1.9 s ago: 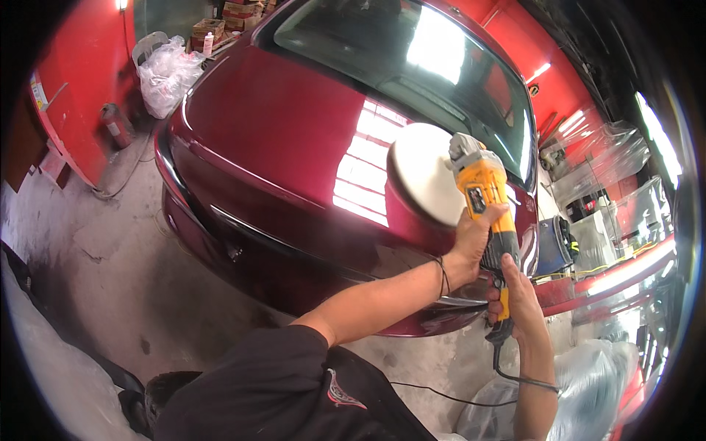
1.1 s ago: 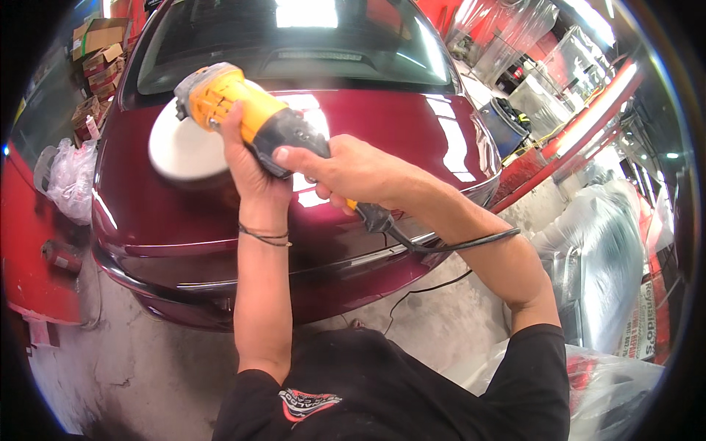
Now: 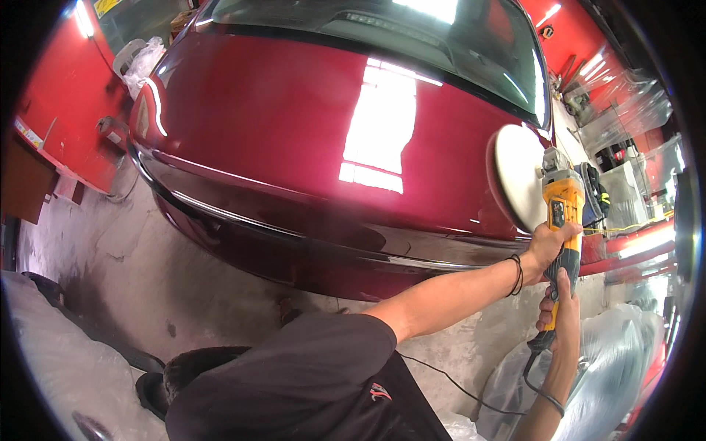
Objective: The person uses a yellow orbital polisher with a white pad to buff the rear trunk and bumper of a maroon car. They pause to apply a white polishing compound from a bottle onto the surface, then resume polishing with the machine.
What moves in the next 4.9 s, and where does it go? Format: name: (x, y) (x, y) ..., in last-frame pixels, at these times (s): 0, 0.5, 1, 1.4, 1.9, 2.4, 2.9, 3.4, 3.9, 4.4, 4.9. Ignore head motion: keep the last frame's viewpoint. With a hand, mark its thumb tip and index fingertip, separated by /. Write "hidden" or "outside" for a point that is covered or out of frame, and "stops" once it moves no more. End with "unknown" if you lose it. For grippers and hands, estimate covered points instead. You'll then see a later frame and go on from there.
yellow polisher with white pad: (560, 201) (457, 117) (159, 90) (227, 57) (514, 126) (577, 211) (479, 158) (207, 140) (384, 154) (510, 191) (492, 169)
left hand: (576, 227)/(573, 236) (488, 140)/(497, 148) (158, 92)/(213, 76) (226, 47)/(271, 44) (522, 128)/(527, 139) (580, 213)/(577, 222) (489, 178)/(488, 191) (189, 153)/(242, 148) (373, 161)/(418, 179) (514, 215)/(525, 226) (506, 188)/(514, 196)
right hand: (563, 267)/(552, 292) (484, 216)/(489, 245) (163, 155)/(216, 183) (225, 110)/(272, 154) (528, 196)/(518, 241) (569, 255)/(553, 279) (460, 238)/(439, 266) (214, 234)/(225, 249) (398, 249)/(378, 285) (513, 270)/(483, 292) (520, 243)/(484, 279)

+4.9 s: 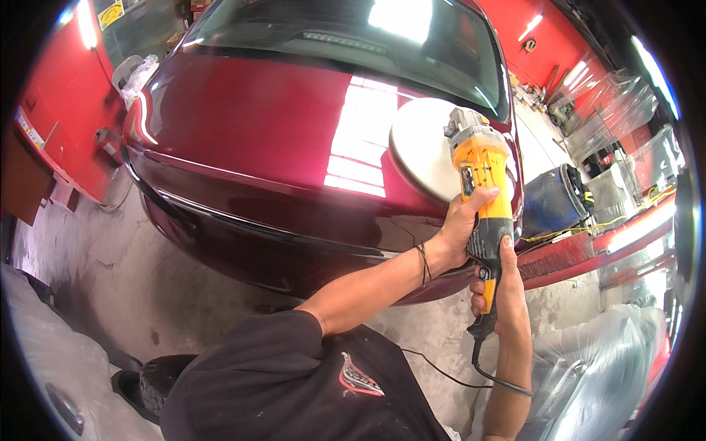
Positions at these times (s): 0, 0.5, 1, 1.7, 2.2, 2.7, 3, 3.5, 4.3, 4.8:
yellow polisher with white pad: (480, 171) (430, 142) (380, 96) (447, 131) (426, 122) (324, 60) (219, 43) (271, 84) (500, 224) (255, 246)
left hand: (494, 187)/(502, 195) (442, 159)/(468, 175) (412, 107)/(430, 118) (469, 146)/(475, 148) (452, 135)/(462, 144) (355, 64)/(381, 79) (224, 38)/(260, 41) (282, 91)/(322, 99) (519, 257)/(523, 255) (228, 295)/(304, 262)
right hand: (510, 235)/(480, 272) (483, 235)/(448, 277) (458, 166)/(435, 234) (504, 192)/(474, 242) (497, 200)/(453, 250) (394, 114)/(369, 195) (237, 67)/(242, 128) (293, 152)/(296, 233) (511, 328)/(481, 354) (224, 359)/(252, 353)

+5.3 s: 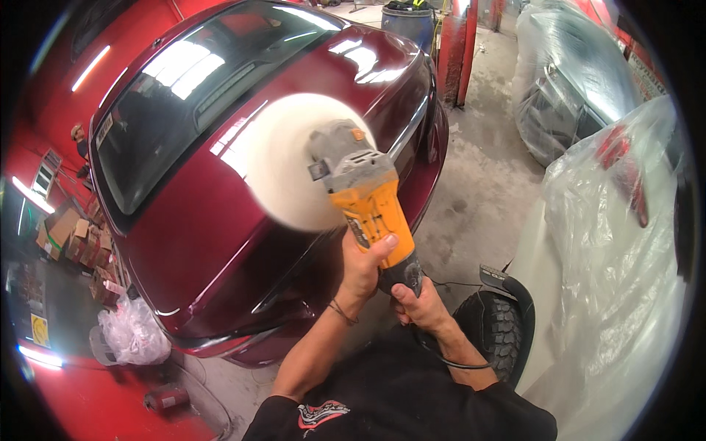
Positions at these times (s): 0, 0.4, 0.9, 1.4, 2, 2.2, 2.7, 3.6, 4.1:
yellow polisher with white pad: (368, 207) (438, 129) (454, 62) (461, 83) (297, 231) (174, 364) outside (207, 368) (228, 339)
left hand: (393, 237)/(391, 217) (452, 159)/(440, 147) (469, 80)/(463, 82) (476, 105)/(464, 101) (327, 271)/(307, 227) (212, 370)/(192, 326) outside (227, 374)/(220, 380) (242, 346)/(233, 345)
right hand: (391, 285)/(396, 298) (448, 195)/(437, 213) (473, 104)/(464, 127) (478, 129)/(464, 155) (401, 235)/(364, 259) (332, 292)/(337, 304) (240, 431)/(249, 430) (290, 389)/(299, 382) (292, 389)/(298, 383)

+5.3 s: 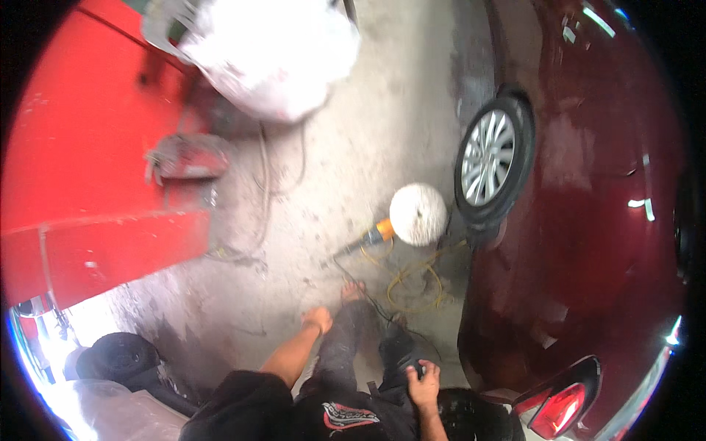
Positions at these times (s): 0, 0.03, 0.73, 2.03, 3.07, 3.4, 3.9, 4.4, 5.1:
right hand: (411, 369)/(422, 363) (418, 362)/(425, 356) (447, 250)/(446, 259) (265, 258)/(258, 268) outside (222, 440)/(229, 439) outside outside (496, 417)/(518, 402)

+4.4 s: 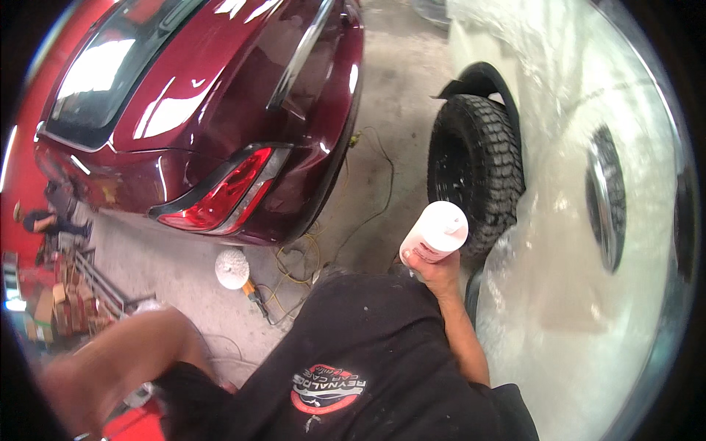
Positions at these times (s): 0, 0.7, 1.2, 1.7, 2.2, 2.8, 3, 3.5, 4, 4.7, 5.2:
white bottle of polishing compound: (432, 237) (317, 278) (335, 257) (336, 233) (330, 121) (332, 109) (332, 108) (337, 102) (340, 61) stops
left hand: (251, 356)/(127, 360) (345, 271)/(303, 266) (359, 248)/(315, 251) (360, 227)/(320, 221) (356, 124)/(318, 114) (357, 121)/(327, 98) (352, 118)/(325, 101) (352, 111)/(322, 106) (352, 68)/(331, 60) stops
right hand: (406, 255)/(422, 231) (345, 180)/(330, 156) (349, 150)/(344, 123) (347, 171)/(345, 171) (365, 146)/(337, 118) (375, 59)/(350, 41) (359, 62)/(337, 48) (356, 77)/(343, 82) (371, 39)/(354, 50) (370, 46)/(348, 58) (369, 45)/(348, 53)

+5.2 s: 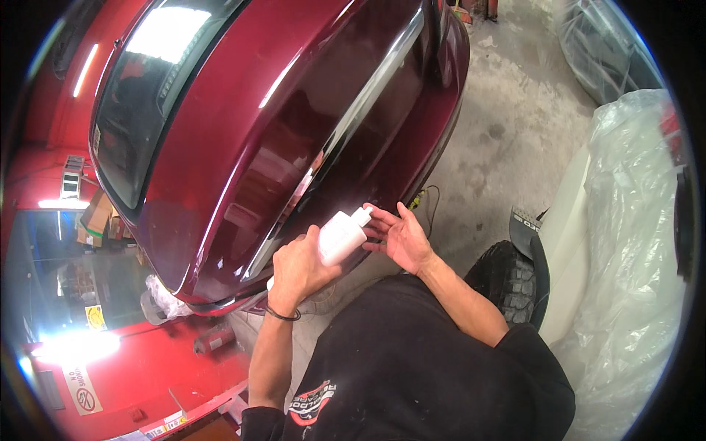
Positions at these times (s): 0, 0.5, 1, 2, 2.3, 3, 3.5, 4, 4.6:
white bottle of polishing compound: (325, 248) (335, 227) (255, 255) (209, 369) (223, 392) (235, 393) (238, 373) (220, 375) (226, 363)
left hand: (332, 265)/(315, 240) (353, 241)/(330, 210) (271, 272)/(253, 225) (215, 380)/(200, 347) (227, 401)/(216, 377) (239, 399)/(229, 382) (248, 384)/(233, 368) (229, 382)/(215, 369) (234, 373)/(222, 355)
right hand: (400, 202)/(364, 206) (405, 164)/(365, 163) outside (279, 178)/(274, 149) (243, 252)/(233, 227) (199, 303)/(222, 274) (244, 362)/(247, 353) (248, 354)/(244, 353) (255, 342)/(244, 344)

